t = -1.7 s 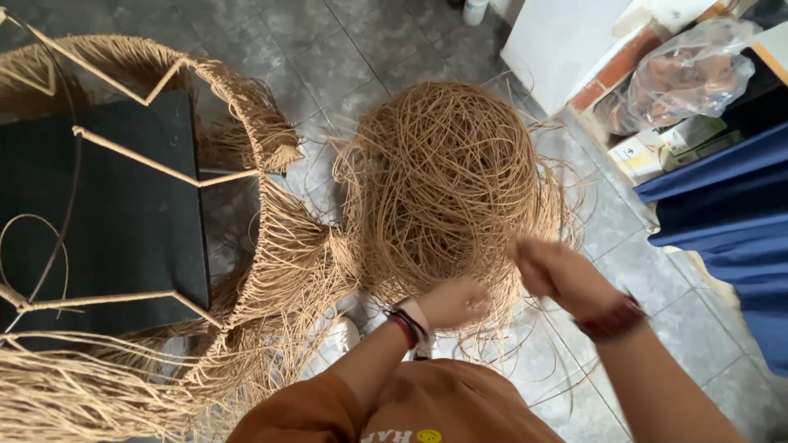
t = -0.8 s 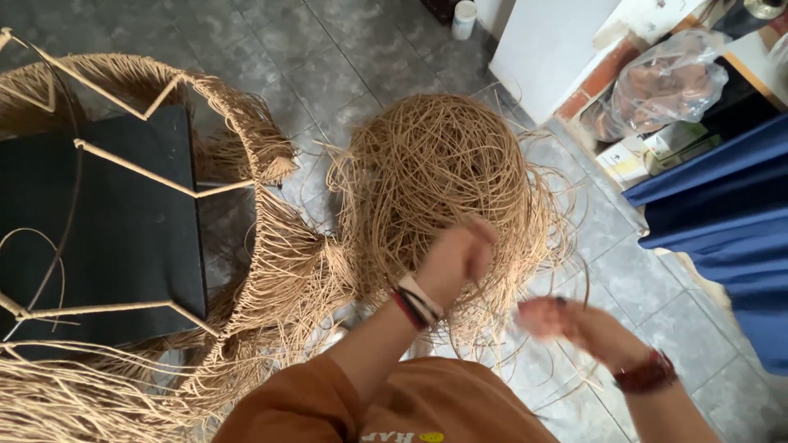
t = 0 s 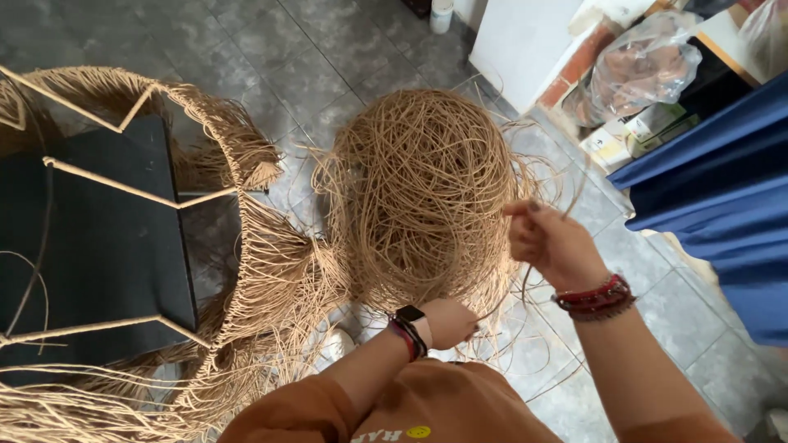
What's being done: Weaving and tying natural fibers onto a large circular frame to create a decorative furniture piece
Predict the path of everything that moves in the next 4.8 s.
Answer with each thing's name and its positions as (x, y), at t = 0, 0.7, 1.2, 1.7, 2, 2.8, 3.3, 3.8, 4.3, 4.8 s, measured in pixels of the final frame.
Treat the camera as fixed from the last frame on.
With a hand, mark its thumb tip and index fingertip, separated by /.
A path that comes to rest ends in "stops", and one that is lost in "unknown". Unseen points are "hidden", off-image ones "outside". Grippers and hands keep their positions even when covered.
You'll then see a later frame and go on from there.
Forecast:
long tan fiber strands: (517, 265) (522, 283) (489, 301) (477, 296) (496, 284) (249, 325) outside outside outside outside
left hand: (473, 326)/(471, 328) (487, 294)/(508, 276) (481, 256)/(506, 273) (488, 319)/(486, 333) (440, 285)/(459, 256) (250, 379)/(247, 348) outside outside outside outside
right hand: (529, 210)/(505, 218) (511, 282)/(524, 306) (475, 315)/(488, 343) (464, 248)/(446, 256) (479, 254)/(465, 259) (260, 318)/(273, 339) outside (214, 400)/(231, 405) (194, 398)/(218, 392) (162, 416)/(180, 403)

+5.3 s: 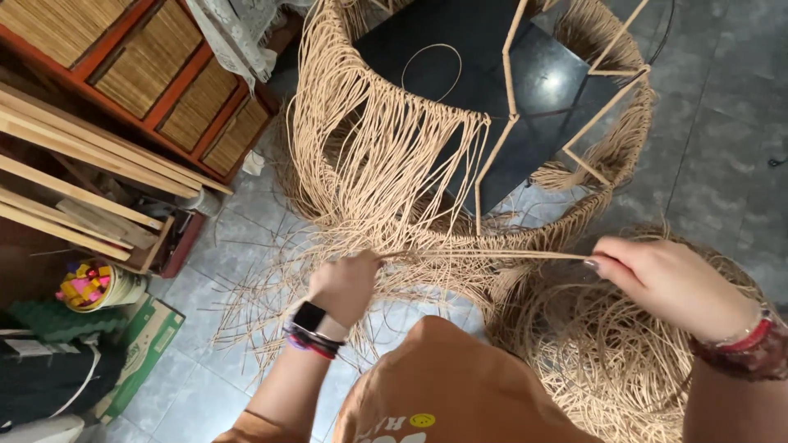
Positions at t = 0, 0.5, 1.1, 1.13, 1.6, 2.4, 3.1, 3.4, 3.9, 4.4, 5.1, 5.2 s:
long tan fiber strands: (480, 255) (473, 251) (503, 204) (497, 211) (516, 198) (472, 82) (507, 144) (512, 140) (502, 139) (498, 153) (493, 161) (492, 167)
left hand: (372, 278)/(379, 258) (382, 262)/(374, 277) (472, 237)/(453, 201) (495, 231)/(479, 189) (488, 212)/(491, 214) (496, 167)/(492, 132) (516, 186)/(517, 186) (505, 136)/(505, 134) (524, 167)/(513, 160) (510, 180)/(513, 178) (525, 225)/(513, 240) (511, 223)/(500, 236)
right hand: (590, 269)/(592, 278) (571, 261)/(557, 256) (535, 207)/(513, 203) (528, 211)/(504, 207) (550, 184)/(528, 188) (506, 80)/(496, 72) (516, 163)/(501, 164) (520, 165)/(523, 160) (520, 159)/(512, 163) (507, 155)/(506, 158) (499, 153)/(494, 155) (499, 153)/(494, 154)

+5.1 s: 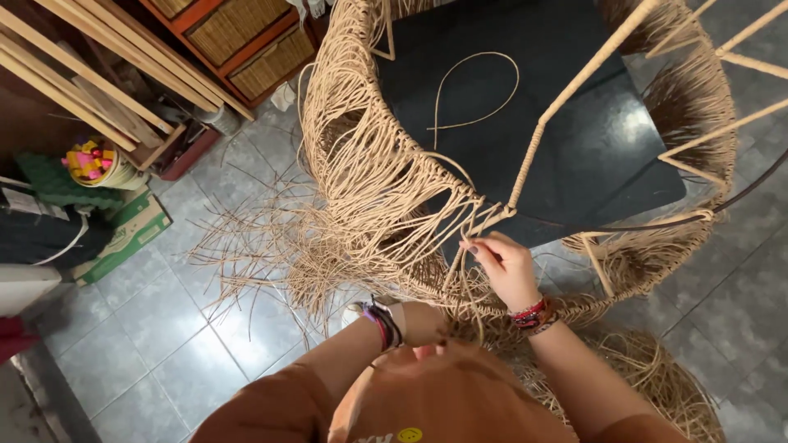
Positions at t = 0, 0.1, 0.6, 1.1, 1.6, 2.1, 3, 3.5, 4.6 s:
long tan fiber strands: (465, 246) (466, 248) (463, 248) (463, 244) (464, 250) (465, 245) (464, 236) (463, 231) (481, 199)
left hand: (466, 330)/(453, 333) (463, 312)/(450, 314) (450, 320)/(446, 316) (465, 276)/(477, 285) (462, 313)/(465, 317) (443, 323)/(446, 339) (457, 269)/(465, 276) (456, 227)/(470, 228) (453, 96)/(459, 129)
right hand: (469, 246)/(463, 246) (469, 246)/(463, 245) (470, 241)/(465, 240) (468, 243)/(464, 243) (471, 247)/(465, 245) (472, 247)/(462, 244) (467, 247)/(462, 248) (469, 242)/(458, 249) (482, 261)/(471, 269)

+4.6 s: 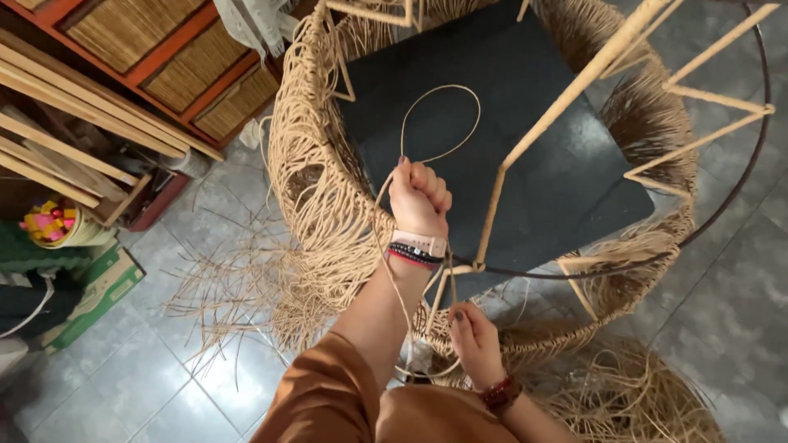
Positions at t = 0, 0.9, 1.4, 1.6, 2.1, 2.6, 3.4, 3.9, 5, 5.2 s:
long tan fiber strands: (448, 261) (448, 284) (388, 271) (354, 277) hidden hidden hidden hidden hidden hidden
left hand: (406, 164)/(416, 197) (473, 315)/(473, 312) (354, 317)/(343, 295) (300, 324)/(286, 295) outside outside outside outside outside outside
right hand: (458, 319)/(448, 328) (450, 264)/(452, 255) (451, 275)/(449, 251) (464, 334)/(461, 307) outside outside outside outside outside outside

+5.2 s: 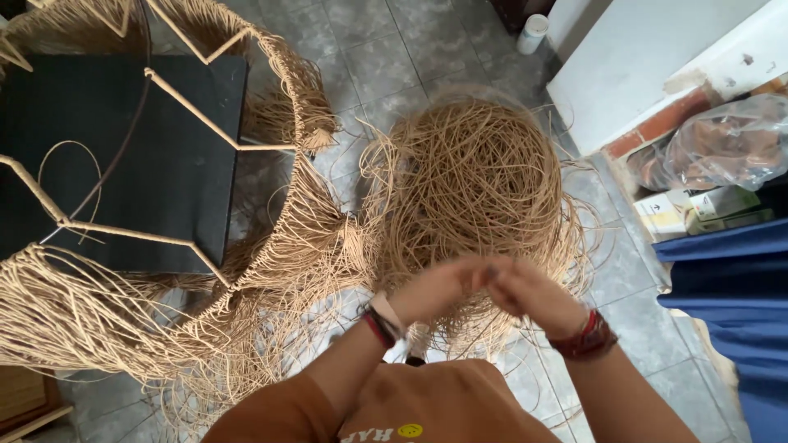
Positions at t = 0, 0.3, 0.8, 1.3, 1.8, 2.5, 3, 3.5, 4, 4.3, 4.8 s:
long tan fiber strands: (490, 278) (479, 300) (403, 301) (236, 301) (74, 357) (50, 376) (12, 398) (30, 409) (88, 372) outside (67, 434)
left hand: (457, 286)/(482, 270) (450, 318)/(448, 319) (384, 303)/(390, 316) (245, 307)/(265, 312) (78, 366)/(105, 355) outside outside outside outside outside outside/(16, 423)
right hand: (498, 268)/(478, 279) (511, 233)/(471, 232) (428, 246)/(394, 234) (284, 330)/(268, 328) (166, 372)/(172, 387) (145, 380)/(155, 398) (78, 411)/(93, 430) (109, 390)/(128, 405) (188, 328)/(203, 325) (103, 430)/(123, 420) (97, 406)/(121, 402)

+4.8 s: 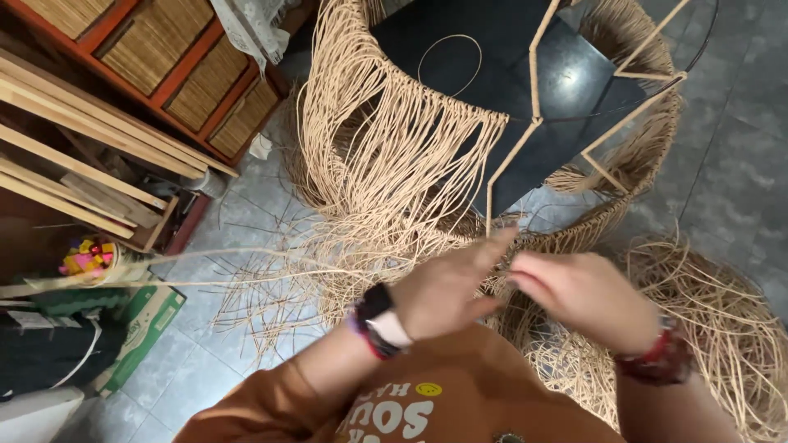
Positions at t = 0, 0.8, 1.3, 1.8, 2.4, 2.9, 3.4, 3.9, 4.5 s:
long tan fiber strands: (492, 273) (480, 219) (495, 228) (527, 193) (520, 185) (529, 123) (509, 142) (525, 134) (527, 140)
left hand: (493, 300)/(500, 241) (398, 234)/(386, 235) (420, 247)/(412, 224) (493, 225)/(482, 183) (476, 201)/(475, 197) (549, 170)/(553, 157) (509, 161)/(500, 160) (526, 160)/(531, 157) (533, 171)/(531, 155)
right hand: (525, 276)/(523, 285) (576, 249)/(573, 247) (561, 241)/(553, 239) (559, 193)/(542, 191) (579, 177)/(557, 177) (573, 113)/(554, 113) (517, 119)/(512, 105) (533, 169)/(522, 165) (537, 156)/(533, 161)

